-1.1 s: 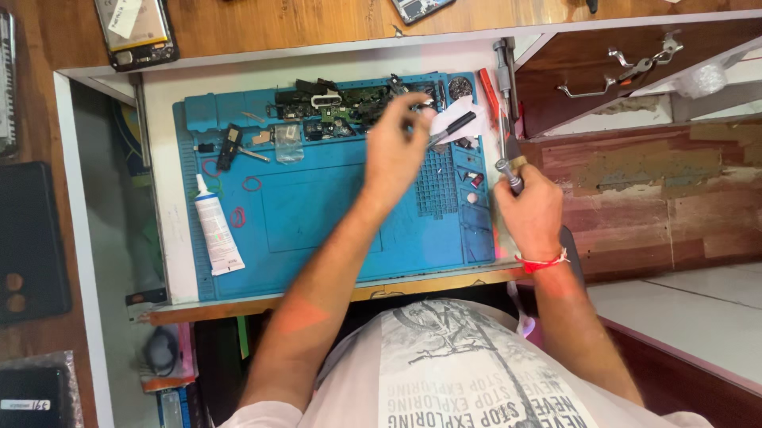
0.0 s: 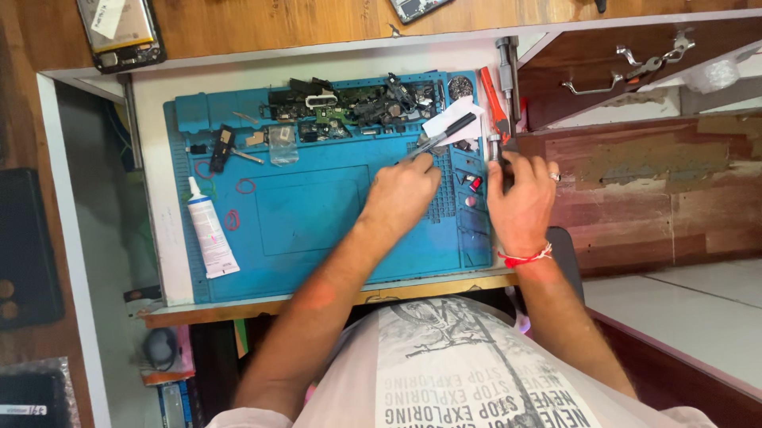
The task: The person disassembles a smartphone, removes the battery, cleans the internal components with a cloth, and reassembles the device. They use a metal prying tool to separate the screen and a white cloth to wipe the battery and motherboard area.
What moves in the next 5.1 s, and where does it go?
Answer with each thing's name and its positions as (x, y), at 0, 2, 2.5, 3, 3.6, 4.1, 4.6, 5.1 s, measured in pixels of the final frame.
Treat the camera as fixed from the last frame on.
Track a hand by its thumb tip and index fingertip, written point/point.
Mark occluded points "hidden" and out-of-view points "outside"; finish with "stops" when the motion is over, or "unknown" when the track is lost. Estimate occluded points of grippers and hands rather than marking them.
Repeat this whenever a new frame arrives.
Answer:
opened black smartphone: hidden hidden hidden hidden (370, 189) (350, 204) (345, 206) (351, 211)
silver precision screwdriver: (495, 150) (477, 108) stops
left hand: (424, 185)/(426, 185) (506, 243)/(497, 212) (497, 216)/(490, 208) (462, 201)/(458, 192) (304, 176)/(329, 138) (359, 188)/(320, 133) (274, 179)/(331, 128) (302, 182)/(345, 142)

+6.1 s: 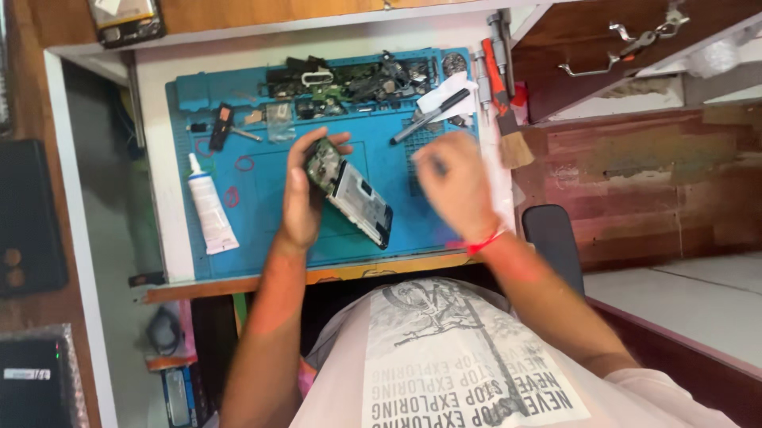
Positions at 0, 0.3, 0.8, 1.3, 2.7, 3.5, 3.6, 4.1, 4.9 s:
gray precision screwdriver: (499, 44) (499, 44) (506, 48) (513, 52) (486, 48) stops
right hand: (425, 162)/(426, 157) (512, 69)/(515, 66) (495, 56)/(508, 52) (507, 65)/(514, 53) (545, 147)/(549, 124) (504, 191)/(505, 178) (501, 191)/(501, 178) (478, 188)/(477, 177) (391, 185)/(394, 180)

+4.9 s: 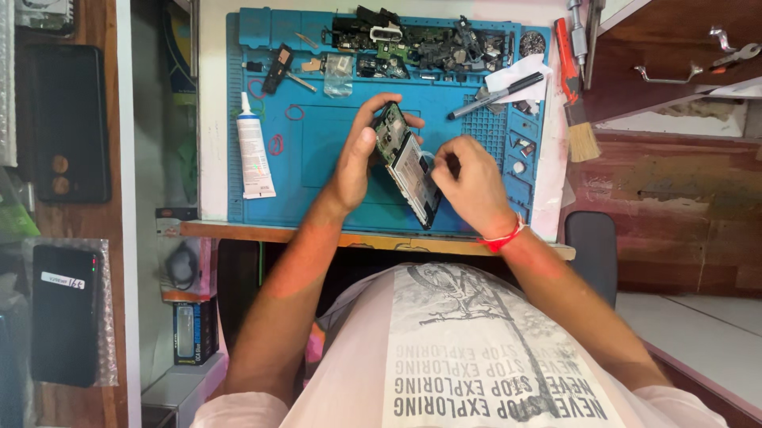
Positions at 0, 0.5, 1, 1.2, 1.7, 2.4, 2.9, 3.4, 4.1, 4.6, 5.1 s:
left hand: (367, 130)/(397, 97) (370, 135)/(399, 98) (374, 137)/(401, 100) (372, 136)/(399, 99) (373, 137)/(398, 102) (377, 142)/(403, 105) (373, 141)/(401, 104) stops
right hand: (438, 164)/(442, 158) (428, 155)/(432, 153) (429, 146)/(429, 143) (424, 150)/(427, 144) (452, 140)/(450, 135) (442, 175)/(447, 173) (443, 181)/(441, 173) (442, 173)/(447, 169) (432, 177)/(431, 168) (432, 174)/(432, 164) (439, 161)/(444, 158)

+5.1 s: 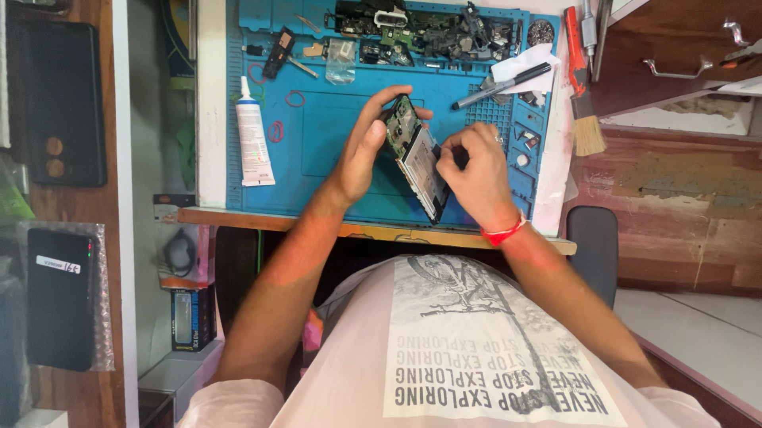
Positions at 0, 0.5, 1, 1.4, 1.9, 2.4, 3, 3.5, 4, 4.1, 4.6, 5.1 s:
white cloth: (523, 70) (523, 70) (523, 70) (523, 70) (523, 70) (529, 69) (496, 16) (401, 117) stops
left hand: (379, 124)/(408, 88) (379, 124)/(407, 90) (384, 129)/(392, 102) (403, 202)/(421, 130) (400, 196)/(422, 135) (496, 61)/(501, 57) (497, 4)/(492, 4) (389, 125)/(398, 122) (401, 192)/(397, 132) stops
right hand: (444, 152)/(450, 150) (442, 151)/(446, 150) (446, 147)/(449, 143) (437, 143)/(438, 139) (436, 142)/(438, 139) (438, 146)/(443, 141) (435, 147)/(438, 142) (438, 138)/(437, 132) (431, 139)/(435, 132) (431, 135)/(433, 130) (432, 138)/(430, 137) (434, 141)/(430, 138)

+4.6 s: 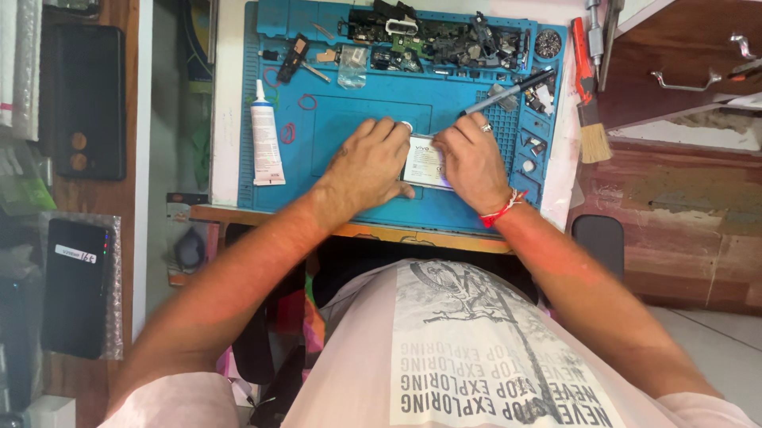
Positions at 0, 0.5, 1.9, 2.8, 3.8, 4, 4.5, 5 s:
opened black smartphone: (417, 160) (416, 161) (418, 159) (424, 166) (433, 157) (433, 157) (423, 156) (422, 158)
white phone battery: (430, 163) (428, 164) (430, 161) (436, 167) (446, 156) (446, 156) (434, 158) (433, 161)
white cloth: (406, 126) (407, 126) (408, 124) (396, 119) (405, 92) stops
left hand: (407, 199)/(402, 144) (409, 199)/(404, 141) (411, 196)/(403, 143) (405, 165)/(389, 114) (432, 192)/(410, 211) (390, 143)/(370, 160) (420, 185)/(427, 125) (415, 187)/(432, 127)
right hand: (440, 145)/(438, 144) (442, 148)/(438, 145) (442, 149)/(438, 147) (481, 129)/(476, 111) (543, 174)/(495, 185) (500, 140)/(493, 134) (446, 143)/(444, 130) (450, 146)/(446, 137)

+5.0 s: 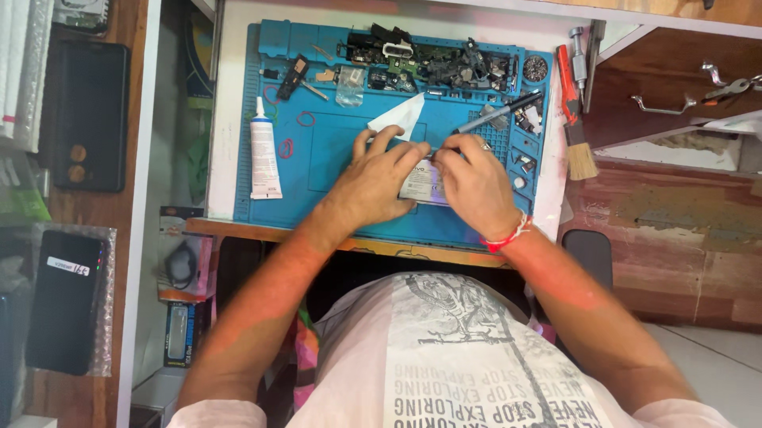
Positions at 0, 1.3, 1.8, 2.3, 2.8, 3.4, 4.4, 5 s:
white phone battery: (427, 182) (428, 217) (429, 215) (428, 215) (427, 214) (426, 213) (421, 204) (420, 192)
left hand: (409, 206)/(426, 149) (384, 231)/(409, 165) (386, 231)/(408, 176) (384, 228)/(408, 169) (386, 223)/(408, 172) (382, 219)/(407, 171) (388, 195)/(405, 171) (334, 191)/(296, 225)
right hand: (444, 167)/(439, 159) (433, 246)/(430, 223) (430, 247)/(423, 192) (428, 247)/(426, 190) (429, 242)/(429, 192) (427, 241)/(431, 191) (419, 231)/(435, 185) (410, 223)/(441, 179)

